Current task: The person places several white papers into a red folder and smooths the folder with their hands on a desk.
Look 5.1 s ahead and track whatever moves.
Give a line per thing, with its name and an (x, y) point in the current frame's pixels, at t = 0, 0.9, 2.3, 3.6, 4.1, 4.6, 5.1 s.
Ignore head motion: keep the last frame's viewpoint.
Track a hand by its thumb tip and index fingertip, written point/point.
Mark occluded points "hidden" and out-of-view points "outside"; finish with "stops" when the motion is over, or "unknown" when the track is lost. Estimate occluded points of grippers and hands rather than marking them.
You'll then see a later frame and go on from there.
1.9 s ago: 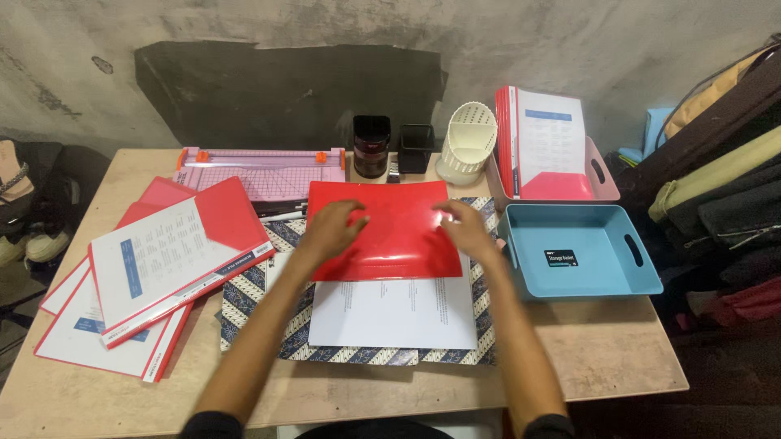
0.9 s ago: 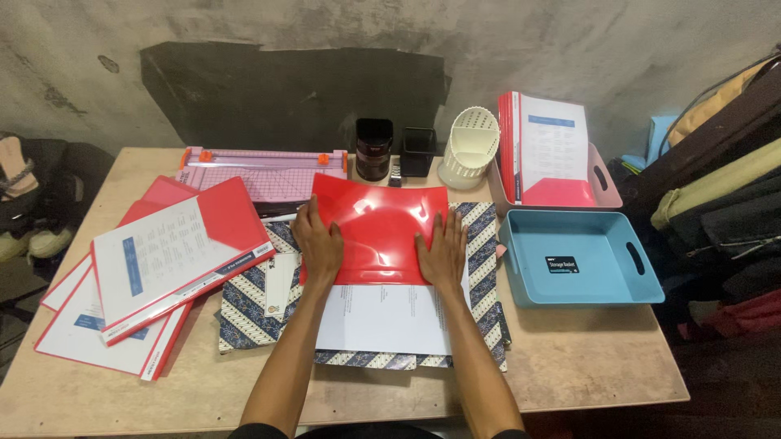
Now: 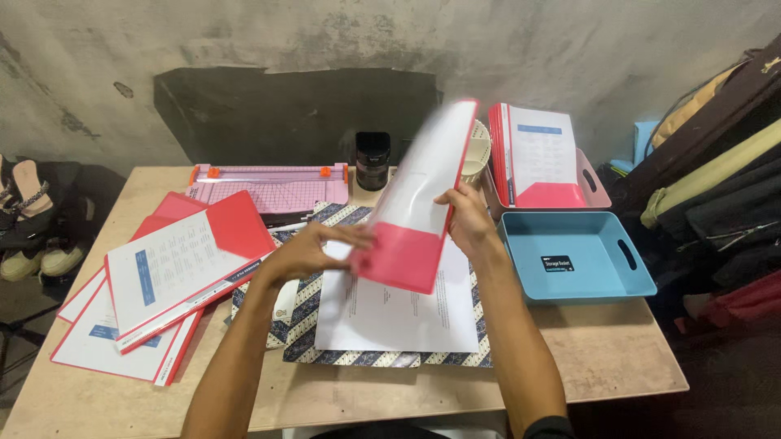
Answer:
red folder with clear cover and text page: (417, 201) (443, 210) (513, 159) (533, 162) stops
red folder with clear cover and blue table page: (189, 266) (189, 266) hidden (163, 287) (172, 281) (182, 256) (314, 228)
left hand: (353, 266)/(366, 238) (400, 193)/(403, 187) (498, 173)/(496, 155) (180, 264)/(165, 250) (138, 320)/(114, 327) (129, 293)/(132, 309) (250, 197)/(242, 188)
right hand: (445, 192)/(436, 186) (510, 220)/(501, 200) (556, 184)/(558, 173) (306, 205)/(297, 195) (248, 236)/(251, 217) (261, 205)/(252, 207) (428, 179)/(385, 198)

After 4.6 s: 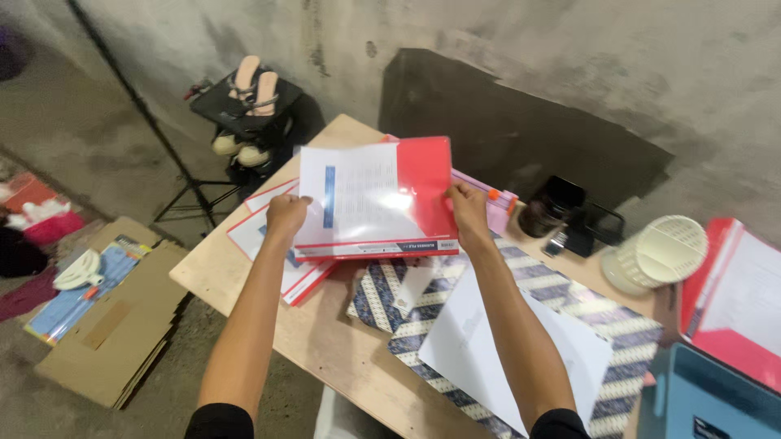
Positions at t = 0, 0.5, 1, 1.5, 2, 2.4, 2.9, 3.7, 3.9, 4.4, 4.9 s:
red folder with clear cover and blue table page: (376, 199) (525, 250) (584, 336) (568, 313) (577, 311) (552, 302) (563, 305) (556, 308) (549, 314) stops
left hand: (310, 200)/(303, 213) (446, 177)/(441, 164) (577, 253)/(585, 212) (580, 278)/(566, 273) (431, 188)/(431, 172) (397, 207)/(401, 177) (506, 270)/(500, 233) (516, 294)/(528, 265) (523, 298)/(530, 271) (513, 307)/(496, 255) (525, 276)/(532, 254)
right hand: (447, 187)/(438, 185) (639, 257)/(572, 248) (596, 316)/(586, 301) (601, 295)/(571, 282) (573, 302)/(585, 286) (563, 306)/(579, 287) (569, 304)/(611, 279) (535, 297)/(548, 274) (529, 296)/(539, 274) (544, 315)/(568, 298) (527, 278)/(536, 258)

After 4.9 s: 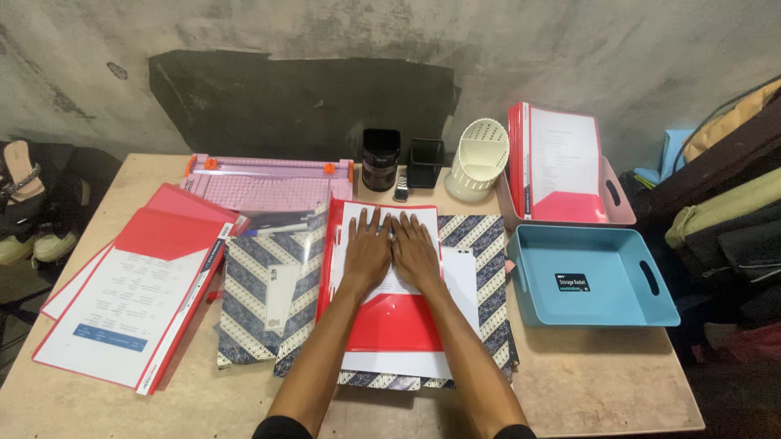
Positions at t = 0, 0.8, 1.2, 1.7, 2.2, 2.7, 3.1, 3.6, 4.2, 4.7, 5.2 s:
left hand: (389, 239)/(387, 216) (390, 234)/(360, 202) (395, 256)/(387, 230) (381, 248)/(364, 208) (277, 238)/(246, 225) (424, 223)/(394, 188) (403, 243)/(393, 226) (355, 235)/(337, 231) (396, 216)/(391, 198) (382, 246)/(379, 220) (386, 242)/(384, 219)
right hand: (395, 239)/(395, 217) (421, 240)/(436, 216) (399, 256)/(401, 233) (387, 247)/(385, 223) (391, 251)/(390, 226) (458, 217)/(451, 203) (428, 248)/(429, 224) (420, 256)/(422, 231) (437, 207)/(452, 180) (426, 240)/(431, 218) (396, 253)/(393, 224)

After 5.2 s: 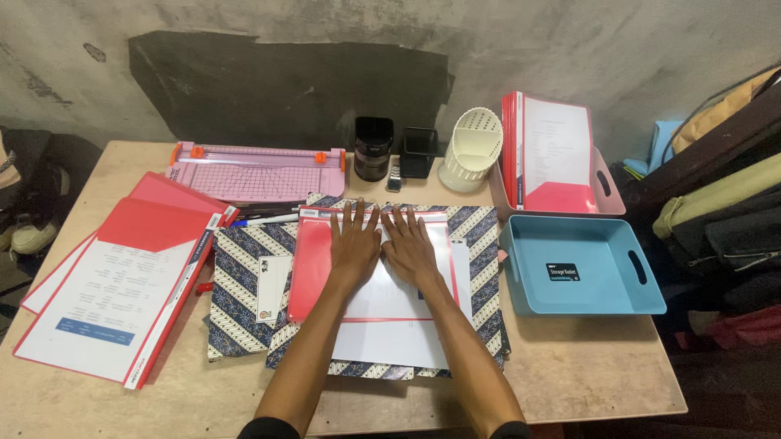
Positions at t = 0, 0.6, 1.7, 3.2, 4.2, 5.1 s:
red folder with clear cover and blue table page: (373, 262) (373, 262) (352, 262) (382, 239) (376, 252) (376, 252)
left hand: (378, 232)/(375, 208) (353, 230)/(336, 203) (340, 234)/(295, 213) (299, 256)/(312, 252) (365, 236)/(333, 207) (390, 240)/(381, 212)
right hand: (388, 243)/(385, 213) (417, 243)/(417, 212) (417, 249)/(423, 221) (467, 259)/(446, 254) (393, 249)/(416, 218) (391, 236)/(392, 215)

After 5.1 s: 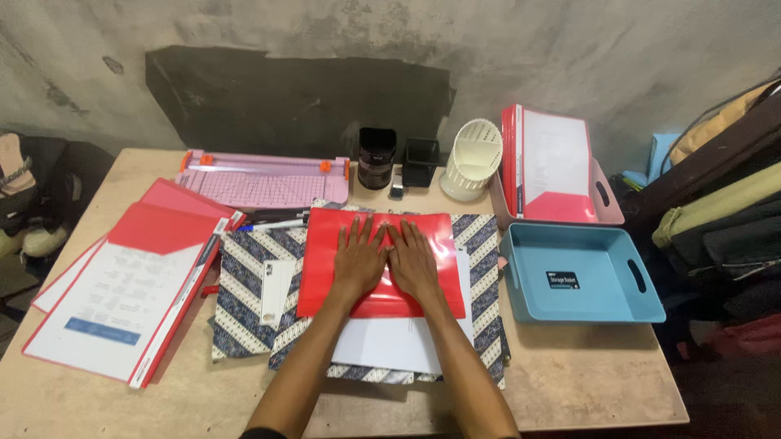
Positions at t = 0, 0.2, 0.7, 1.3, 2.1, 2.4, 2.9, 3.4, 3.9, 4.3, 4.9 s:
red folder with clear cover and blue table page: (379, 262) (379, 262) (374, 264) (365, 262) (395, 235) (383, 268) (378, 264) (378, 264) (378, 264) (378, 264) (368, 264)
left hand: (390, 249)/(382, 222) (385, 249)/(343, 211) (349, 234)/(313, 209) (315, 220)/(299, 203) (296, 217)/(318, 223) (316, 250)/(332, 244) (381, 242)/(378, 217) (357, 235)/(338, 208) (379, 264)/(380, 235) (370, 260)/(330, 225) (377, 256)/(373, 203)
right hand: (391, 246)/(393, 225) (393, 249)/(412, 222) (411, 243)/(436, 221) (411, 245)/(436, 215) (466, 240)/(454, 232) (469, 267)/(445, 259) (384, 243)/(384, 218) (414, 244)/(430, 217) (385, 262)/(389, 236) (398, 265)/(414, 234) (401, 263)/(417, 233)

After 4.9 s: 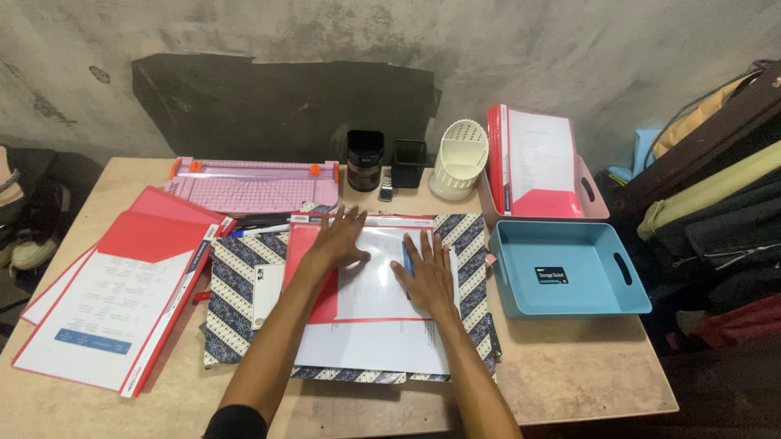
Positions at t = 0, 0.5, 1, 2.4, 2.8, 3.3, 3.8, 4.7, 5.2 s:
red folder with clear cover and blue table page: (359, 267) (369, 244) (372, 281) (370, 270) (370, 270) (370, 270) (367, 234) (505, 182) (596, 125)
left hand: (368, 259)/(362, 207) (334, 222)/(331, 210) (332, 267)/(317, 226) (367, 257)/(367, 228) (359, 259)/(321, 230) (345, 254)/(310, 234) (321, 220)/(306, 207) (458, 176)/(455, 156) (545, 135)/(545, 114)
right hand: (392, 265)/(407, 235) (428, 252)/(448, 217) (398, 272)/(397, 254) (382, 259)/(385, 233) (381, 261)/(393, 235) (395, 259)/(416, 232) (413, 242)/(422, 220) (562, 209)/(567, 181) (651, 156)/(658, 139)

